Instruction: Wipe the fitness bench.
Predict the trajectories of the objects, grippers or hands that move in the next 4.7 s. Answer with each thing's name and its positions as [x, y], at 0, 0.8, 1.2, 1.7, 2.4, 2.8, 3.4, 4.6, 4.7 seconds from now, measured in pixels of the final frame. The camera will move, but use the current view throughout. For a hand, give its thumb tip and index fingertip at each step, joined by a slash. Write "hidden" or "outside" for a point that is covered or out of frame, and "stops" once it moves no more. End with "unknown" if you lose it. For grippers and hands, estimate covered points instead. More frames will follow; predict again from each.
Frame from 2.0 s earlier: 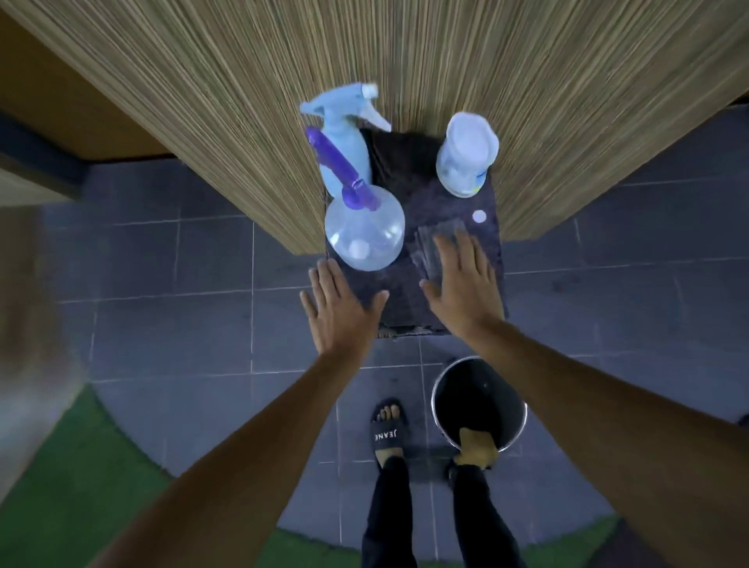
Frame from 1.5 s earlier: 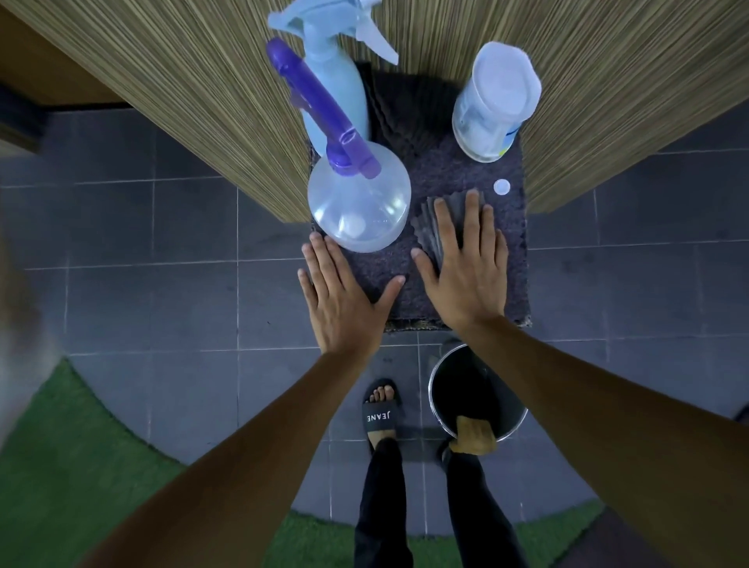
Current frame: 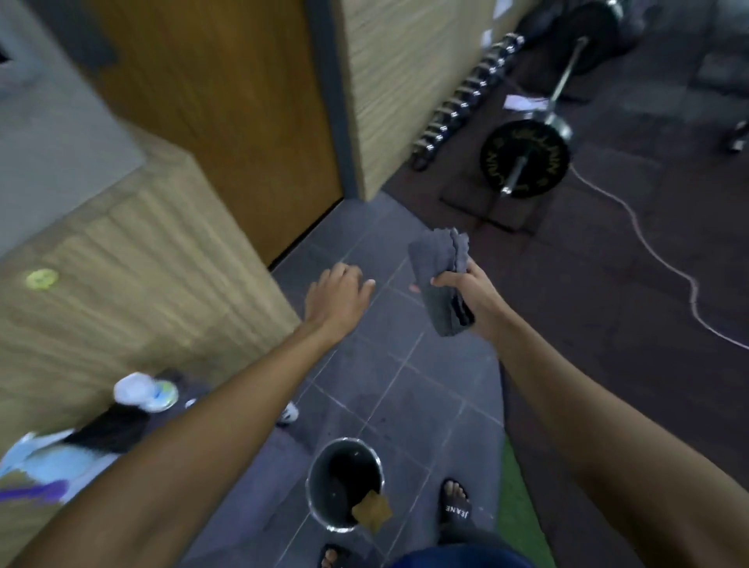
folded gray towel: [441, 281] [745, 212] outside outside outside outside outside outside outside
left hand: [379, 277]/[366, 278] [691, 172]/[683, 162] outside outside outside outside outside outside outside
right hand: [439, 282]/[442, 252] [738, 204]/[746, 194] outside outside outside outside outside outside outside

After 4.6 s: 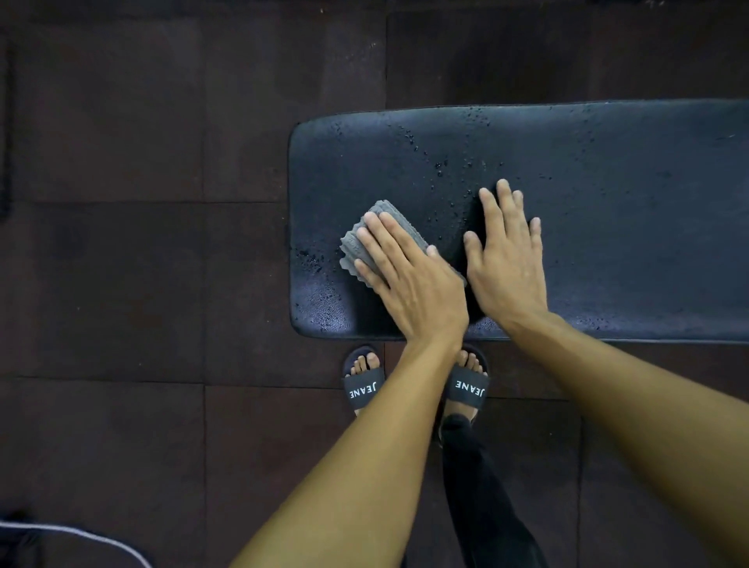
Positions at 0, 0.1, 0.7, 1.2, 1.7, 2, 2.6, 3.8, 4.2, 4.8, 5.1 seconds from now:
folded gray towel: [392, 254] [376, 257] [356, 160] [307, 257] [392, 183] [344, 191] [468, 198] [571, 213] [512, 183] [563, 214] [653, 151]
left hand: [425, 257]/[379, 223] [407, 278]/[375, 227] [386, 163]/[351, 128] [327, 241]/[286, 218] [423, 198]/[399, 155] [369, 190]/[336, 149] [488, 213]/[473, 160] [588, 240]/[584, 182] [544, 193]/[521, 142] [585, 225]/[568, 171] [677, 168]/[667, 107]
right hand: [476, 232]/[490, 190] [476, 233]/[490, 191] [473, 234]/[489, 188] [472, 235]/[489, 190] [522, 158]/[548, 115] [541, 151]/[563, 113] [592, 177]/[609, 131] [673, 192]/[684, 150] [668, 196]/[683, 150] [748, 180]/outside outside

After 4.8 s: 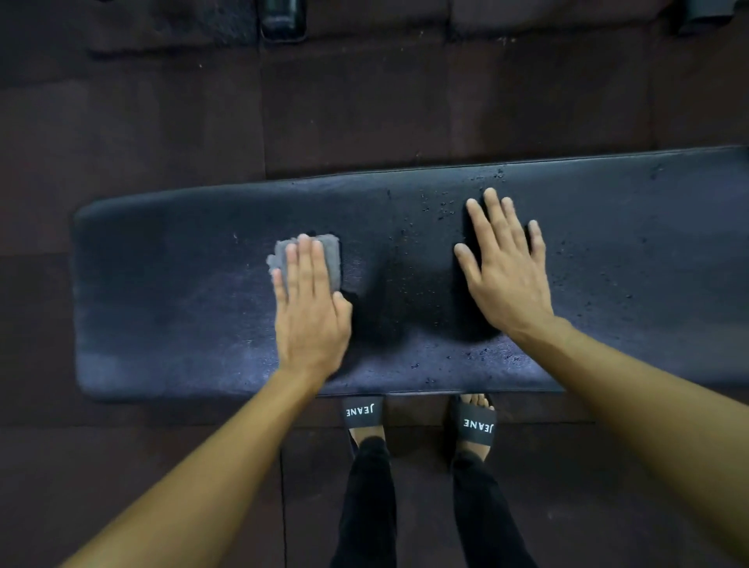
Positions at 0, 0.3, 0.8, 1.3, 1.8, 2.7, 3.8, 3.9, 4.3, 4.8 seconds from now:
folded gray towel: [308, 281] [378, 220] [321, 273] [339, 331] [439, 302] [496, 285] [551, 268] [546, 255] [641, 192] [578, 270]
left hand: [332, 289]/[310, 240] [404, 234]/[383, 181] [352, 286]/[321, 242] [363, 348]/[340, 299] [466, 323]/[449, 272] [520, 301]/[514, 249] [472, 254]/[453, 215] [458, 254]/[442, 215] [497, 260]/[483, 221] [482, 275]/[469, 236]
right hand: [464, 243]/[477, 201] [475, 243]/[480, 201] [482, 290]/[492, 247] [480, 293]/[490, 246] [535, 279]/[546, 239] [592, 267]/[592, 231] [543, 267]/[547, 225] [508, 269]/[523, 221] [620, 192]/[631, 149] [557, 276]/[559, 236]

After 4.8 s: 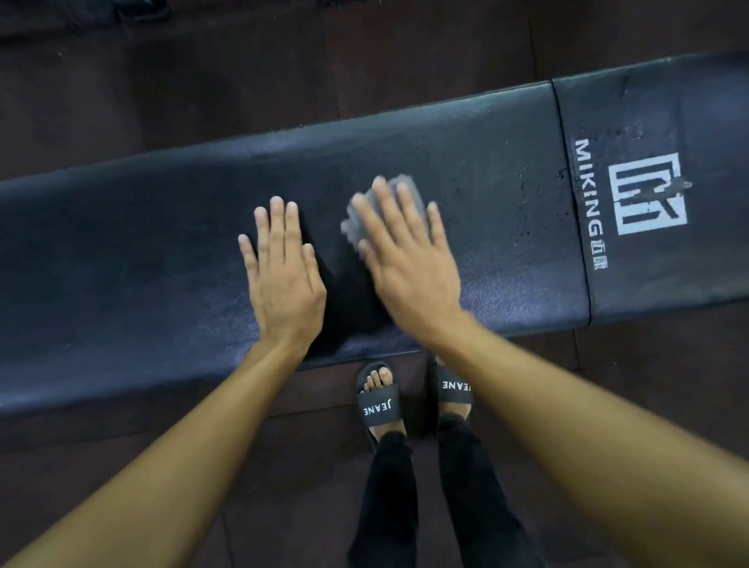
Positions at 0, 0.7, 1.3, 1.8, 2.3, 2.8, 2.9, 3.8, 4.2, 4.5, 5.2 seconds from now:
folded gray towel: [396, 228] [403, 223] [527, 224] [515, 166] [597, 100] [626, 200] [613, 162] [733, 201] [598, 255] [597, 230] outside
left hand: [298, 245]/[281, 205] [299, 251]/[282, 208] [441, 218]/[424, 174] [456, 207]/[434, 168] [509, 174]/[491, 131] [510, 173]/[494, 129] [512, 173]/[495, 128] [483, 240]/[463, 198] [480, 239]/[461, 197] [483, 243]/[463, 200] [273, 207]/[172, 77]
right hand: [374, 238]/[372, 195] [379, 232]/[371, 190] [494, 237]/[496, 192] [515, 179]/[484, 138] [570, 102]/[560, 65] [590, 207]/[589, 164] [587, 173]/[584, 130] [704, 199]/[724, 156] [562, 256]/[574, 210] [566, 234]/[570, 190] unknown

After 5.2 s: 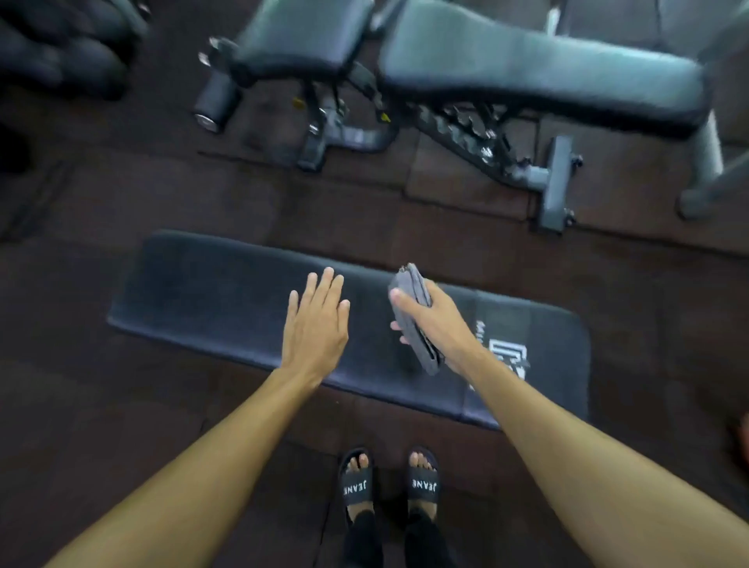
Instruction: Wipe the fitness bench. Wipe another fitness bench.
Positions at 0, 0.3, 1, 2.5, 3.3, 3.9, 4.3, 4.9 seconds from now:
folded gray towel: [414, 316] [108, 251] outside outside outside outside [268, 27] [259, 36]
left hand: [335, 300]/[328, 272] [26, 278]/[22, 241] outside outside outside outside [241, 23]/[243, 13] [272, 37]/[263, 22]
right hand: [384, 296]/[390, 281] [84, 258]/[68, 224] outside outside outside [276, 2]/outside [256, 26]/[267, 15] [306, 30]/[316, 23]

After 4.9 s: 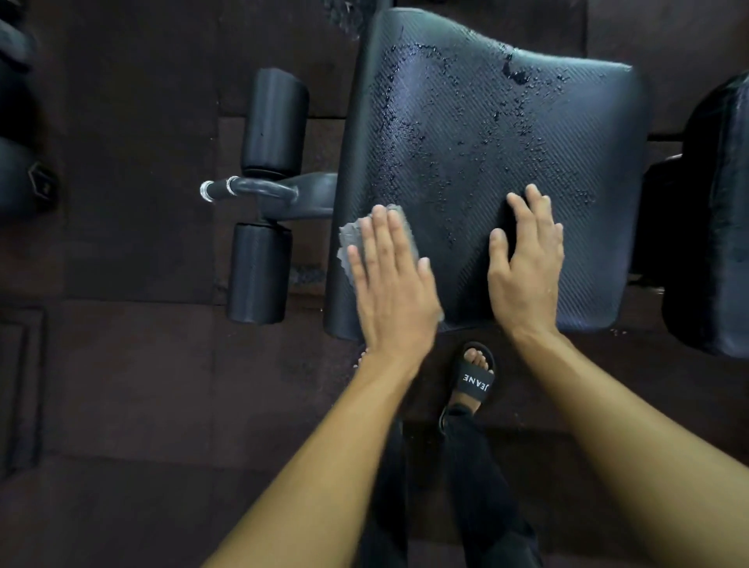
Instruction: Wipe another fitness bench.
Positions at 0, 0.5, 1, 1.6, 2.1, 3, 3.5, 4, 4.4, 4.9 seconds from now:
folded gray towel: [385, 263] [357, 209] [371, 92] [399, 156] [439, 131] [394, 241] [474, 236] [528, 233] [484, 246] [597, 236]
left hand: [418, 261]/[383, 219] [372, 192]/[337, 158] [398, 86]/[372, 43] [428, 170]/[417, 116] [473, 154]/[467, 101] [423, 251]/[411, 203] [447, 224]/[440, 180] [393, 217]/[392, 174] [399, 219]/[400, 174] [435, 152]/[421, 106]
right hand: [502, 233]/[517, 196] [503, 209]/[514, 180] [514, 152]/[538, 121] [516, 151]/[538, 120] [545, 189]/[577, 150] [548, 191]/[579, 151] [527, 214]/[533, 184] [508, 227]/[536, 185] [454, 246]/[467, 205] [564, 232]/[600, 193]

